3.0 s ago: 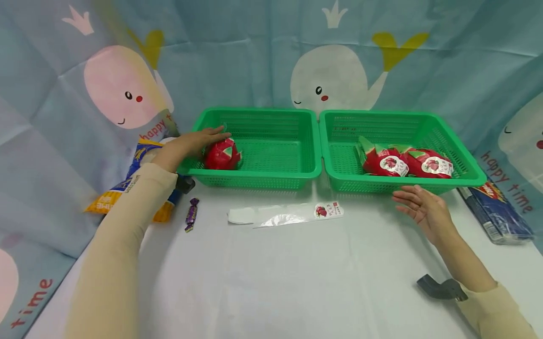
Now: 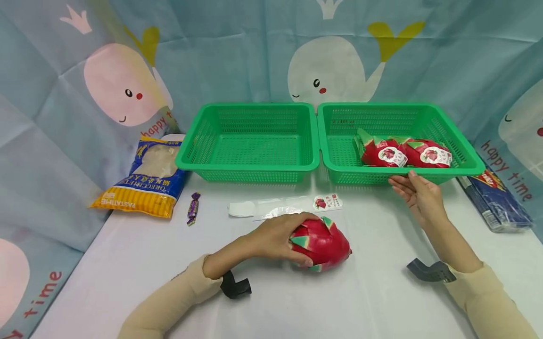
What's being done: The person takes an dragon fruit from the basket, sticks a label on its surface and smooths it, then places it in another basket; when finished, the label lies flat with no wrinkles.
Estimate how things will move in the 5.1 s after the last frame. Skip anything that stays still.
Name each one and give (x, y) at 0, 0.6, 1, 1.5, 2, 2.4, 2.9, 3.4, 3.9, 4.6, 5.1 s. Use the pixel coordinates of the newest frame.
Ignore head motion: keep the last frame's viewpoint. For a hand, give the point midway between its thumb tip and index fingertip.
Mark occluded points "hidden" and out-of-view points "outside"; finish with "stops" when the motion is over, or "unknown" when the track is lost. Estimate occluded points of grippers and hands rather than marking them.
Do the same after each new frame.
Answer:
white sticker label with fruit picture: (327, 202) (327, 202) (325, 202) (329, 205) (328, 203) (327, 203) (329, 199) (342, 195) (339, 203) (339, 230) (338, 245)
left hand: (311, 244) (298, 214) (285, 198) (292, 194) (288, 191) (290, 191) (285, 190) (281, 192) (322, 194) (323, 227) (321, 243)
right hand: (401, 173) (328, 199) (321, 202) (322, 198) (319, 197) (320, 200) (327, 196) (339, 185) (331, 193) (349, 219) (349, 236)

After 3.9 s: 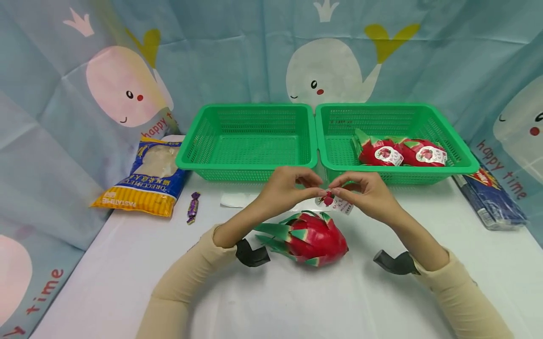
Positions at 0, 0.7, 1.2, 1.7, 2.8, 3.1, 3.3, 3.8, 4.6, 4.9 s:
red dragon fruit with green tips: (312, 238) (312, 238) (312, 238) (317, 239) (311, 228) (309, 227) (310, 229) (309, 227) (302, 238) (308, 244)
white sticker label with fruit picture: (335, 201) (335, 227) (335, 242) (335, 240) (319, 220) (316, 218) (318, 223) (315, 219) (316, 234) (325, 248)
left hand: (319, 192) (320, 223) (318, 240) (317, 240) (309, 235) (310, 236) (317, 244) (307, 232) (250, 178) (230, 168)
right hand: (328, 191) (345, 216) (345, 233) (338, 231) (326, 232) (323, 233) (318, 231) (320, 232) (293, 234) (290, 233)

